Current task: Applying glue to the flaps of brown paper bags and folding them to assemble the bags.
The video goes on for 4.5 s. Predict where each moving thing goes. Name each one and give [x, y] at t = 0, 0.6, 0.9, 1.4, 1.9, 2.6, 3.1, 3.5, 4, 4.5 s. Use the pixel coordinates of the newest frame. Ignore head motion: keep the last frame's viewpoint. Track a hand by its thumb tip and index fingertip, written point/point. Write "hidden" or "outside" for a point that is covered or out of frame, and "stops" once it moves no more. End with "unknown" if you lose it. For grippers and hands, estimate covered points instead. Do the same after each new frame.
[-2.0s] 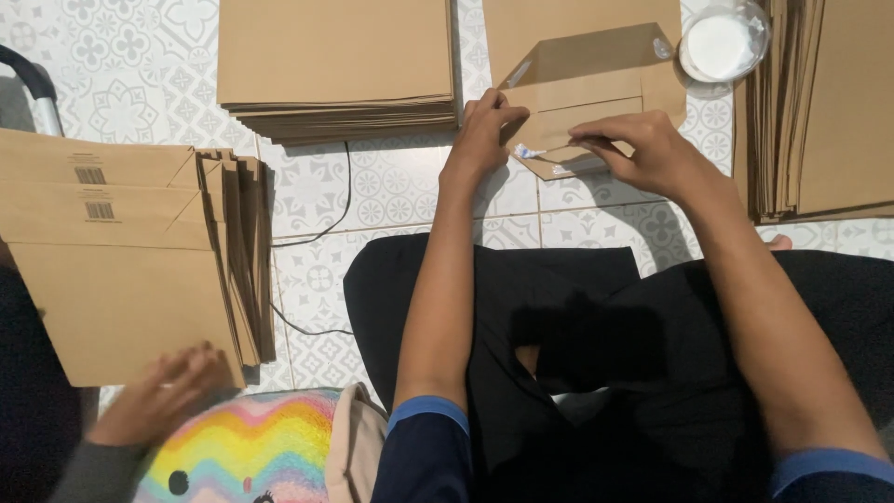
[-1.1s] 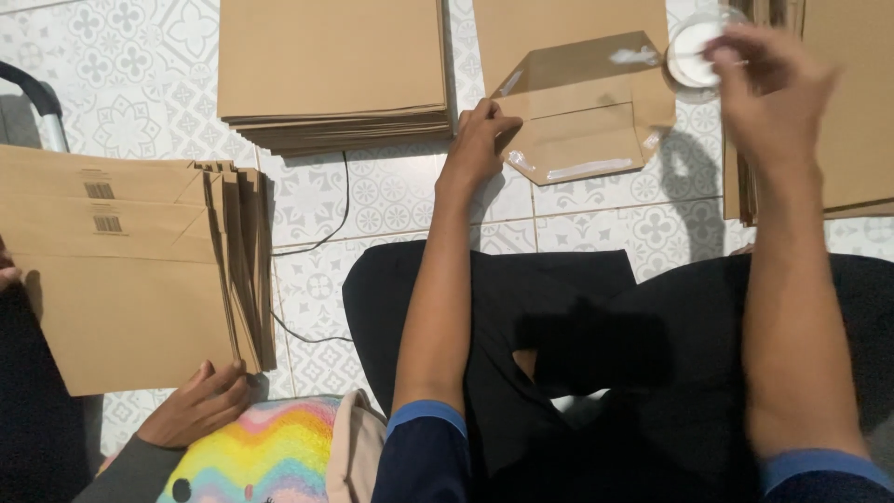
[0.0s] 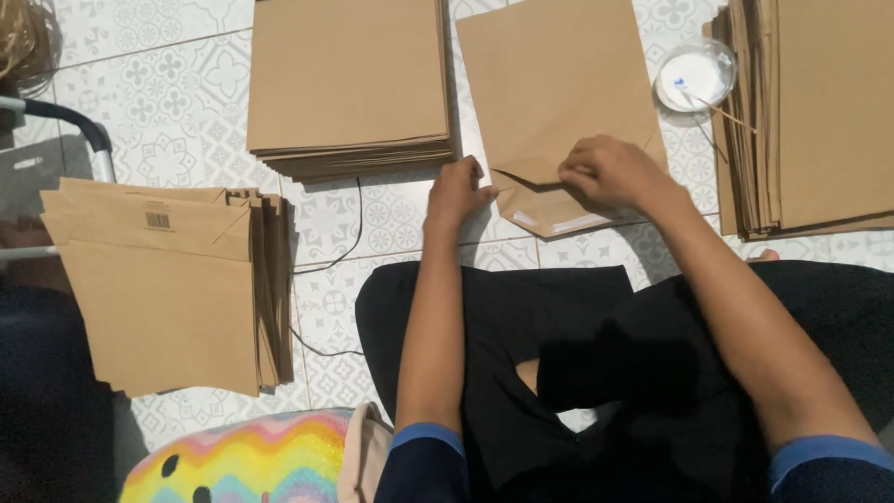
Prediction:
brown paper bag: [562, 112] [544, 105] [553, 112] [552, 113] [561, 113] [546, 111] [533, 110] [532, 107] [529, 106] [538, 105]
left hand: [491, 196]/[481, 183] [490, 195]/[475, 182] [480, 189]/[471, 177] [469, 170]/[474, 168] [486, 185]/[479, 181] [497, 174]/[501, 172] [561, 178]/[562, 175] [559, 168]/[556, 161] [555, 173]/[559, 172] [539, 232]/[527, 170]
right hand: [566, 177]/[568, 175] [507, 188]/[486, 174] [525, 199]/[513, 195] [518, 202]/[498, 189] [515, 191]/[499, 173] [623, 157]/[613, 145] [570, 184]/[601, 149] [600, 149]/[607, 129] [580, 173]/[601, 114] [612, 145]/[610, 130]

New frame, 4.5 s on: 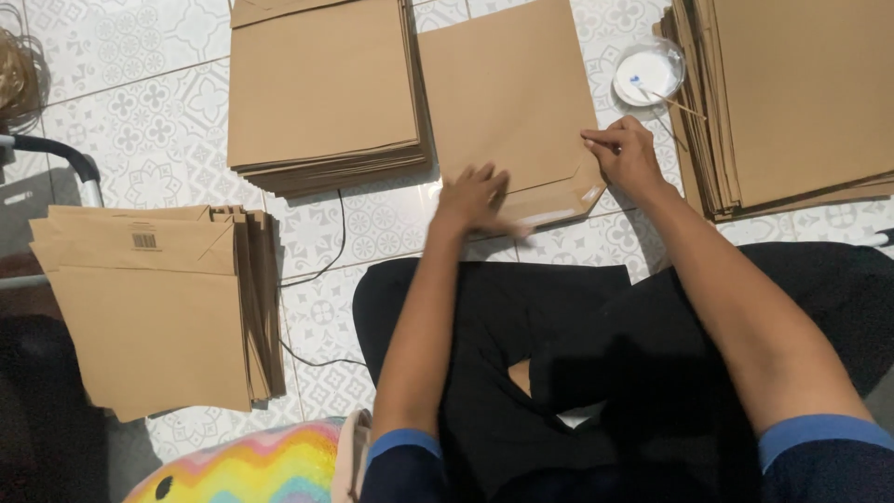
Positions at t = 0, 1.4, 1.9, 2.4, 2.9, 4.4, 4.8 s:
brown paper bag: [511, 112] [523, 88] [532, 94] [537, 93] [537, 92] [527, 85] [523, 85]
left hand: [522, 235]/[506, 176] [487, 185]/[484, 163] [483, 195]/[483, 148] [482, 189]/[484, 150] [488, 206]/[485, 152] [476, 179]/[476, 144] [482, 176]/[473, 146]
right hand: [588, 145]/[585, 130] [565, 168]/[544, 137] [489, 207]/[501, 143] [503, 160]/[503, 151] [495, 176]/[502, 146] [501, 181]/[501, 159] [490, 199]/[492, 163]

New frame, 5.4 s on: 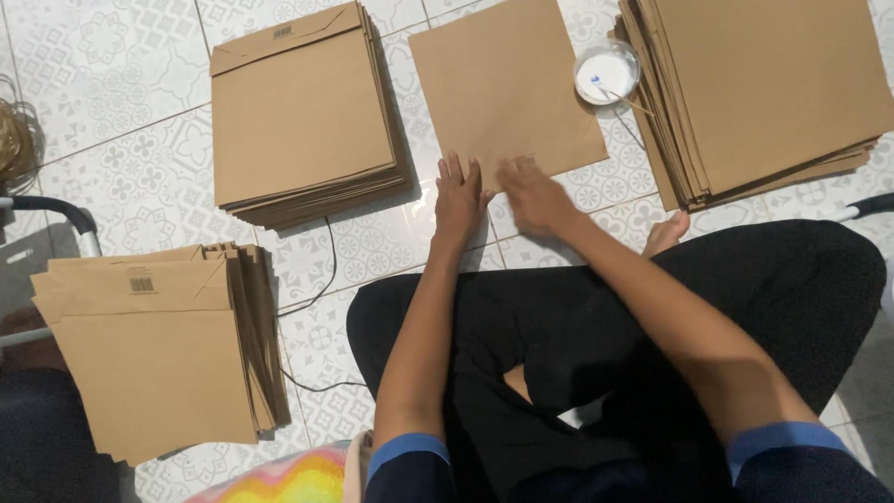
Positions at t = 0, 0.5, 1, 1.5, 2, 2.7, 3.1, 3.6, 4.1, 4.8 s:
brown paper bag: [507, 95] [510, 96] [495, 92] [499, 89] [502, 89] [503, 91] [505, 86] [497, 87] [494, 89] [488, 87]
left hand: [492, 191]/[473, 159] [490, 190]/[470, 158] [489, 193]/[494, 161] [518, 195]/[528, 173] [527, 197]/[529, 172] [523, 195]/[531, 176] [495, 181]/[481, 149] [497, 207]/[500, 182] [469, 208]/[474, 165] [472, 201]/[479, 174]
right hand: [507, 196]/[497, 169] [525, 179]/[509, 159] [560, 182]/[543, 165] [545, 178]/[526, 158] [583, 208]/[560, 183] [581, 189]/[558, 182] [592, 189]/[574, 186] [597, 168]/[585, 138] [554, 176]/[538, 135] [524, 166]/[523, 139]

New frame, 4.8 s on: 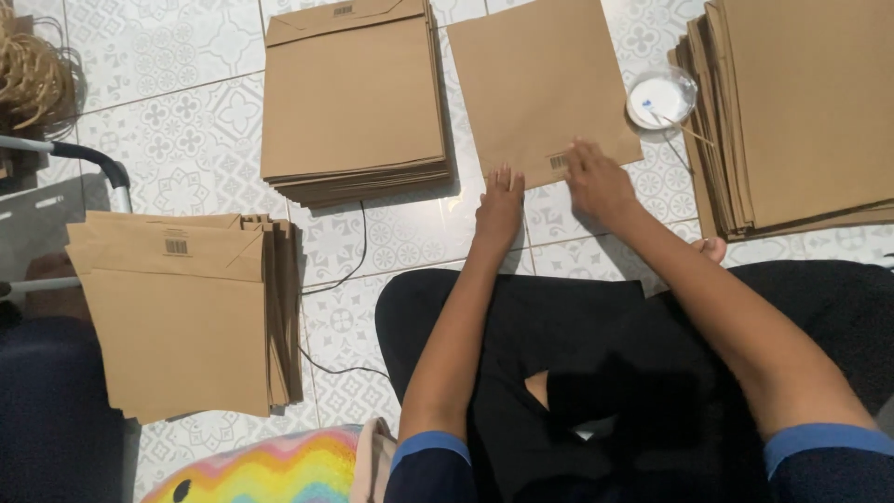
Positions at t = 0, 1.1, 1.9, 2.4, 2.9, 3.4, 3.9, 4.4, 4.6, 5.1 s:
brown paper bag: [543, 89] [549, 116] [472, 277] [478, 265] [455, 248] [273, 57] [278, 89] [277, 87] [411, 83] [411, 83]
left hand: [511, 201]/[521, 176] [513, 184]/[501, 142] [345, 251]/[329, 223] [422, 303]/[424, 253] [427, 271]/[391, 231] [286, 129]/[219, 74] [337, 182]/[306, 149] [336, 188]/[310, 154] [339, 191]/[309, 156] [485, 174]/[476, 183]
right hand: [567, 173]/[570, 146] [579, 189]/[599, 183] [622, 207]/[604, 175] [558, 304]/[573, 267] [597, 251]/[597, 221] [449, 114]/[463, 84] [397, 179]/[419, 129] [398, 184]/[404, 142] [409, 189]/[420, 141] [490, 199]/[489, 161]

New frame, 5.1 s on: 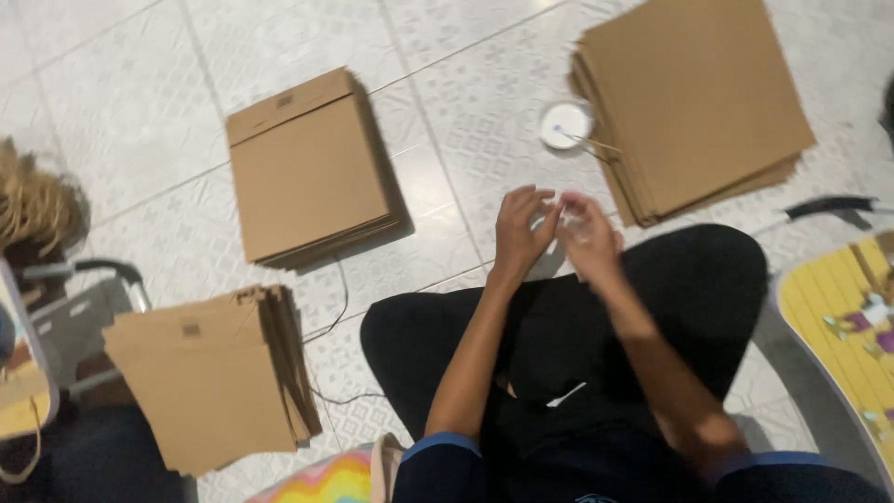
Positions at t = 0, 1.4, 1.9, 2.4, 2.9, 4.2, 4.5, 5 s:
thin glue brush with blue tip: [588, 140] [588, 140] [588, 140] [588, 140] [588, 140] [588, 140] [834, 203] [840, 217]
brown paper bag: [696, 91] [853, 128] [649, 175] [657, 163] [654, 170] [638, 169] [642, 166] [645, 162]
left hand: [565, 207]/[553, 213] [609, 247]/[616, 222] [603, 255]/[587, 229] [603, 238]/[588, 241] [595, 265]/[592, 235] [594, 264]/[595, 205] [603, 266]/[601, 206] [602, 254]/[599, 199]
right hand: [559, 230]/[568, 195] [778, 171]/[783, 165] [631, 279]/[627, 231] [647, 253]/[651, 237] [612, 288]/[626, 256] [785, 213]/[772, 223] [819, 205]/[820, 210] [840, 205]/[841, 203]

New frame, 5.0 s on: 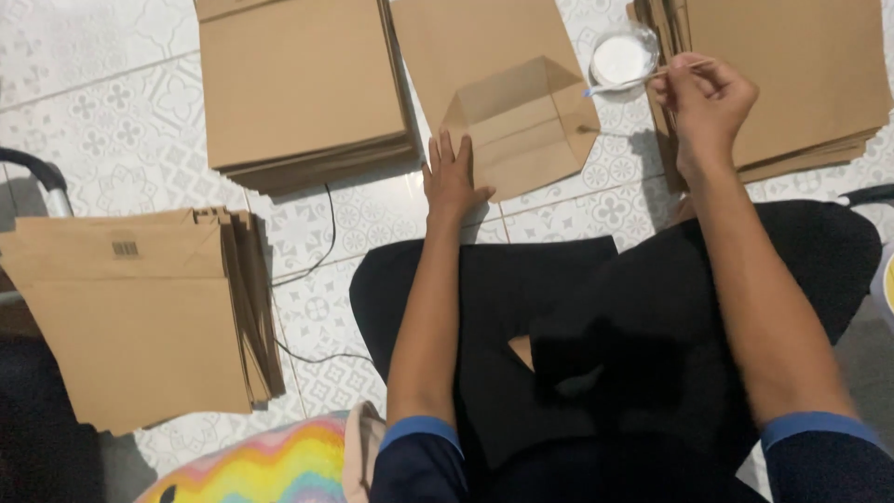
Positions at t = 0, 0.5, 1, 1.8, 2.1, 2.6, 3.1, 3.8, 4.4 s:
thin glue brush with blue tip: [648, 77] [571, 170] [561, 173] [555, 173] [563, 161] [529, 175] [556, 166] [551, 170] [549, 170]
right hand: [676, 63]/[677, 61] [585, 144]/[588, 137] [575, 146]/[578, 142] [561, 147]/[565, 143] [579, 138]/[580, 132] [538, 158]/[541, 152] [573, 143]/[576, 136] [564, 156]/[569, 140] [557, 156]/[559, 144]

